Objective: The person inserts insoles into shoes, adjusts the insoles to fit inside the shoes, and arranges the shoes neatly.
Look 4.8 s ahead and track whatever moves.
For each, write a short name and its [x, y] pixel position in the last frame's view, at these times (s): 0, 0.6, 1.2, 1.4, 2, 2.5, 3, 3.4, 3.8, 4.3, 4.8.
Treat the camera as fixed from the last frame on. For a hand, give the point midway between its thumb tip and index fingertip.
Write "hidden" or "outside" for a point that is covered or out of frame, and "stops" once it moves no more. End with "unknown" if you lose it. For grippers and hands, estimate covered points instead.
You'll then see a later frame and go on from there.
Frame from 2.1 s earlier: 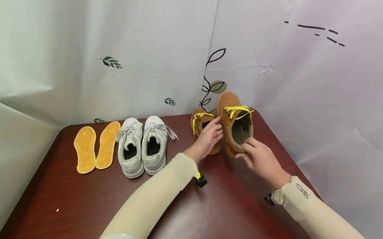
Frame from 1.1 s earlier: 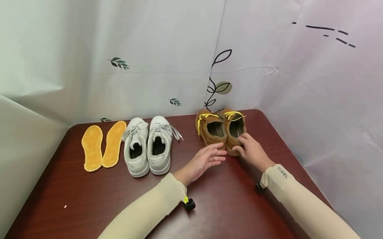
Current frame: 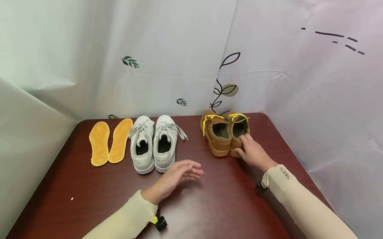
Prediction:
white sneaker: [165, 142] [165, 142] [165, 142] [165, 142] [165, 141] [166, 140] [170, 141] [175, 137] [181, 143] [186, 155] [185, 159]
left hand: [194, 168] [167, 169] [153, 170] [153, 171] [152, 172] [153, 175] [154, 167] [162, 154] [169, 149] [175, 161] [175, 161]
right hand: [236, 146] [232, 138] [181, 154] [167, 159] [160, 166] [161, 167] [166, 170] [173, 171] [182, 184] [186, 195] [184, 192]

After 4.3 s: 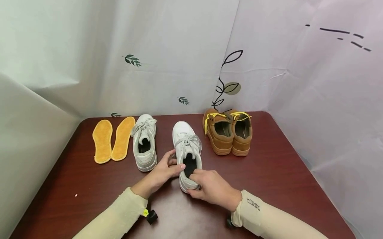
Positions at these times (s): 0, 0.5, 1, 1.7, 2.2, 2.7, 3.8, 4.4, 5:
left hand: [177, 159] [177, 159] [177, 160] [177, 159] [178, 158] [177, 161] [118, 132] [118, 133] [121, 146]
right hand: [187, 192] [186, 189] [186, 171] [189, 152] [187, 148] stops

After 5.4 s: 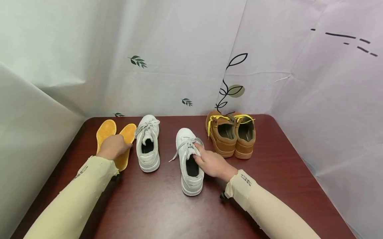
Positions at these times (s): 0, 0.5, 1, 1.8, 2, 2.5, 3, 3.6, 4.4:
yellow fleece insole: [124, 147] [125, 147] [122, 146] [131, 150] [137, 155] [161, 181] [175, 185] [179, 182] [187, 176]
left hand: [122, 146] [123, 146] [118, 146] [128, 145] [137, 148] [167, 171] [181, 181] [181, 182] [182, 175]

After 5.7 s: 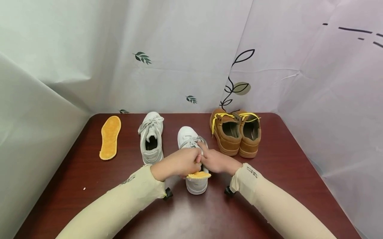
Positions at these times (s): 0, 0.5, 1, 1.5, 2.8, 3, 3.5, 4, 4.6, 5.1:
yellow fleece insole: [198, 174] [198, 174] [197, 182] [196, 177] [204, 170] [204, 168] [202, 165] [201, 162] [195, 164] [197, 165]
left hand: [193, 167] [192, 167] [200, 174] [193, 170] [204, 174] [197, 173] [195, 168] [199, 175] [197, 186] [193, 187]

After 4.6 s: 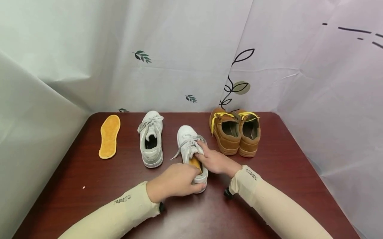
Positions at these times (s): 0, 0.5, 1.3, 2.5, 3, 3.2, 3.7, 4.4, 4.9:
white sneaker: [192, 156] [192, 156] [192, 156] [192, 157] [186, 139] [181, 136] [175, 138] stops
yellow fleece insole: [195, 163] [196, 164] [195, 163] [193, 165] [188, 147] [183, 143] [175, 142] stops
left hand: [196, 185] [192, 186] [196, 187] [181, 162] [173, 147] [170, 146] [165, 151] [166, 161] [163, 176]
right hand: [193, 148] [193, 148] [193, 149] [191, 188] [184, 170] [178, 164] [171, 159] [169, 160] [165, 153]

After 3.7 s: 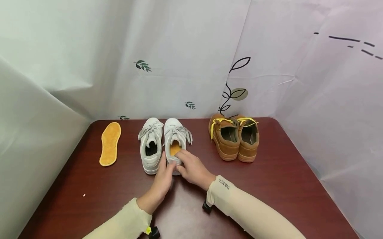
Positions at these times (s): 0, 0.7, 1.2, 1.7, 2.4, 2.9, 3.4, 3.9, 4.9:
white sneaker: [151, 145] [151, 145] [151, 145] [151, 145] [151, 144] [151, 143] [145, 140] [145, 141] [177, 141]
left hand: [165, 157] [166, 168] [163, 183] [139, 172] [125, 157] [129, 153] [131, 143] [133, 148] [164, 150]
right hand: [171, 165] [169, 166] [166, 159] [151, 166] [141, 166] [142, 166] [143, 173] [150, 178] [180, 191]

